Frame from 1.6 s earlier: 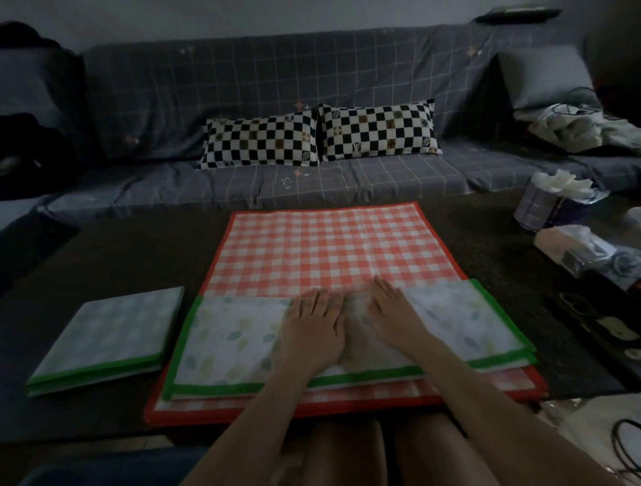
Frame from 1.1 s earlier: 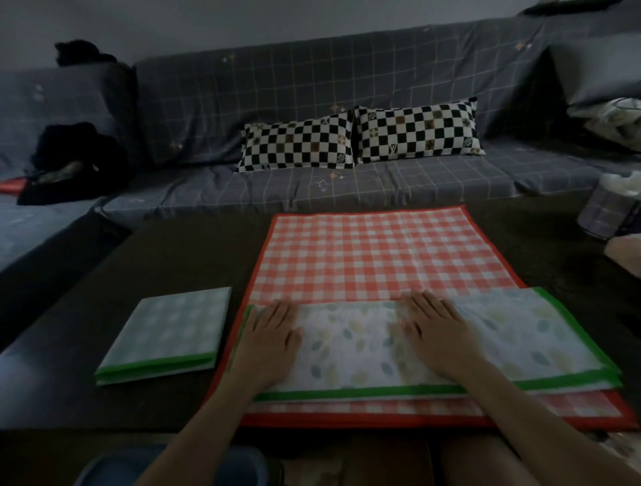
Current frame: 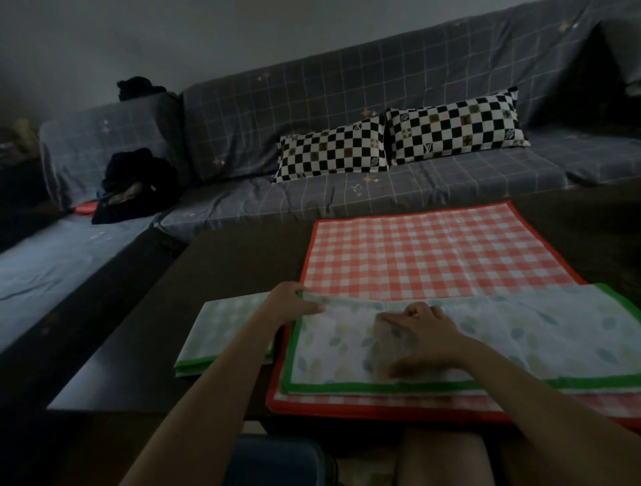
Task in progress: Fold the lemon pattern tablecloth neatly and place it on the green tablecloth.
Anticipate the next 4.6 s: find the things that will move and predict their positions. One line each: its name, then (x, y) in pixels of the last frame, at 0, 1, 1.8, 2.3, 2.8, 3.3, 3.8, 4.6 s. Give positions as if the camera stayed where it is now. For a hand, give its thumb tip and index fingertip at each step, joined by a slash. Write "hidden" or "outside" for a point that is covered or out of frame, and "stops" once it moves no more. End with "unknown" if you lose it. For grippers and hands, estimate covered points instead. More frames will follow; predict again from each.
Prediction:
lemon pattern tablecloth with green trim: (466, 339) (530, 348) (532, 339) (523, 333) (535, 328) (535, 326) (535, 326) (527, 329)
left hand: (326, 307)/(314, 301) (443, 254)/(429, 263) (477, 295)/(472, 311) (466, 315)/(455, 300) (500, 323)/(482, 295) (519, 327)/(491, 296) (514, 327)/(495, 296) (487, 286)/(468, 290)
right hand: (384, 368)/(379, 310) (481, 300)/(468, 299) (496, 355)/(502, 333) (549, 333)/(529, 307) (570, 322)/(548, 303) (541, 334)/(540, 298) (547, 333)/(560, 298) (567, 311)/(584, 314)

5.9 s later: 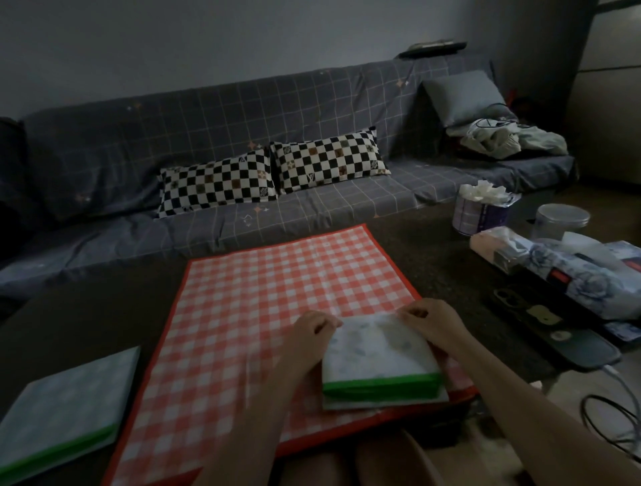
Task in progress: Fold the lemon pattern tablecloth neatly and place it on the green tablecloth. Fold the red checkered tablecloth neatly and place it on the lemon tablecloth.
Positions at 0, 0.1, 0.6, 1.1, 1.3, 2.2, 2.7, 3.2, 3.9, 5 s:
lemon pattern tablecloth with green trim: (381, 361) (381, 361) (375, 362) (375, 362) (376, 360) (198, 344) (87, 377) (63, 401) (66, 403) (51, 407)
left hand: (331, 318)/(341, 325) (342, 324)/(346, 320) (364, 340)/(352, 312) (337, 337)/(311, 318) (336, 338)/(318, 323) (151, 344)/(136, 332) (39, 384)/(24, 363) (19, 408)/(8, 387) (27, 416)/(25, 390) (107, 391)/(121, 370)
right hand: (398, 313)/(397, 315) (393, 321)/(396, 317) (381, 338)/(387, 308) (401, 332)/(421, 309) (409, 334)/(420, 321) (238, 319)/(247, 287) (114, 365)/(141, 328) (86, 393)/(121, 344) (87, 402)/(111, 359) (139, 398)/(155, 360)

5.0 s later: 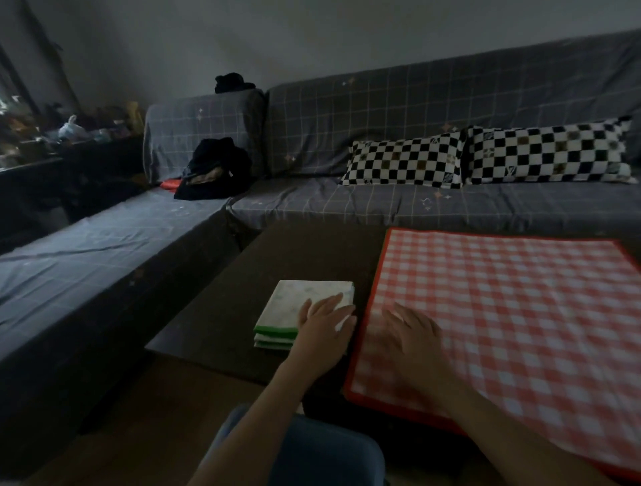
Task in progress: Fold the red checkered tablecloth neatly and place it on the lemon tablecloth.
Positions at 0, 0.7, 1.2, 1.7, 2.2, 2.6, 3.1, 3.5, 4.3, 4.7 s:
red checkered tablecloth: (511, 319) (511, 319) (511, 319) (511, 319) (531, 328) (530, 329) (506, 330) (513, 329) (519, 325) (519, 325)
left hand: (352, 313)/(356, 301) (525, 429)/(520, 414) (528, 451)/(520, 416) (531, 447)/(526, 426) (556, 410)/(557, 416) (531, 302)/(523, 307) (488, 303)/(480, 302) (499, 307)/(492, 309) (514, 342)/(500, 312) (513, 341)/(499, 313)
right hand: (387, 330)/(381, 304) (564, 437)/(544, 410) (577, 466)/(554, 429) (581, 450)/(566, 436) (619, 417)/(617, 423) (597, 311)/(601, 309) (529, 307)/(536, 309) (540, 317)/(529, 309) (634, 350)/outside (566, 337)/(568, 311)

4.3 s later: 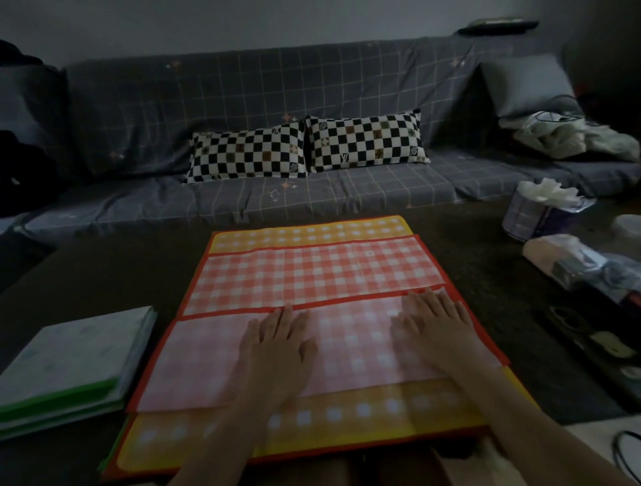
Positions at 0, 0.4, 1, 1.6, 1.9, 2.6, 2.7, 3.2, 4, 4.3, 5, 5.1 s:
red checkered tablecloth: (325, 313) (325, 313) (325, 313) (325, 313) (319, 311) (320, 317) (322, 311) (328, 358) (326, 366) (328, 366) stops
left hand: (313, 332)/(306, 304) (311, 332)/(304, 305) (242, 332)/(231, 303) (278, 286)/(277, 275) (290, 248)/(291, 247) (286, 236)/(282, 244) (283, 227)/(278, 235) (275, 296)/(268, 303) (292, 408)/(277, 415) (315, 355)/(313, 351) (324, 344)/(324, 311) (327, 342)/(323, 311)
right hand: (402, 311)/(413, 286) (354, 315)/(359, 288) (344, 318)/(349, 290) (342, 283)/(343, 266) (339, 251)/(337, 238) (338, 231)/(344, 234) (339, 222)/(346, 225) (359, 289)/(370, 287) (369, 403)/(382, 399) (372, 394)/(381, 391) (344, 329)/(338, 309) (348, 335)/(344, 308)

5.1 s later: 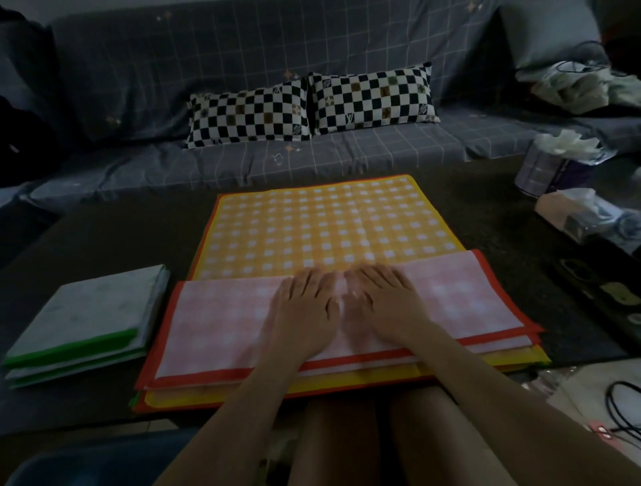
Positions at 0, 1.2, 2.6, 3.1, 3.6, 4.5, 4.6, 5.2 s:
red checkered tablecloth: (340, 321) (340, 321) (350, 314) (351, 312) (399, 315) (403, 313) (401, 312) (412, 297)
left hand: (337, 294)/(332, 266) (332, 296)/(330, 268) (206, 293)/(196, 281) (200, 247)/(200, 252) (307, 219)/(292, 225) (331, 261)/(336, 261) (326, 276)/(329, 268) (354, 298)/(351, 293)
right hand: (357, 287)/(353, 264) (349, 291)/(341, 263) (264, 346)/(270, 285) (264, 361)/(273, 290) (350, 284)/(348, 274) (377, 325)/(389, 310) (378, 325)/(391, 309) (446, 289)/(438, 268)

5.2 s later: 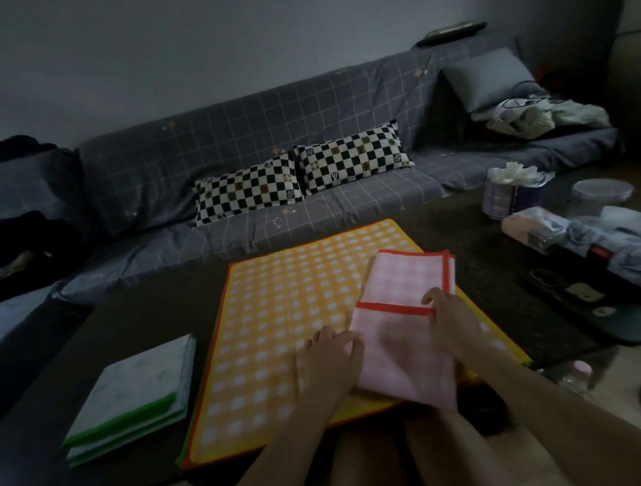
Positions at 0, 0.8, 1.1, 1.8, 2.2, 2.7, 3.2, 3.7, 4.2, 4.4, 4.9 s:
red checkered tablecloth: (406, 326) (409, 320) (409, 320) (409, 323) (404, 318) (398, 313) (412, 349) (414, 349) (407, 351) (407, 351) (392, 340)
left hand: (356, 335)/(354, 332) (386, 328)/(374, 303) (386, 323)/(378, 306) (373, 286)/(358, 290) (365, 288)/(361, 295) (339, 288)/(351, 293) (351, 299)/(367, 315) (389, 326)/(377, 304) (389, 327)/(368, 302) (370, 324)/(337, 310) (352, 326)/(331, 299)
right hand: (434, 314)/(424, 297) (405, 335)/(411, 304) (416, 328)/(441, 300) (438, 299)/(452, 298) (440, 292)/(434, 296) (430, 278)/(429, 280) (430, 286)/(428, 299) (424, 308)/(415, 296) (416, 322)/(429, 294) (421, 316)/(450, 293) (423, 308)/(430, 283)

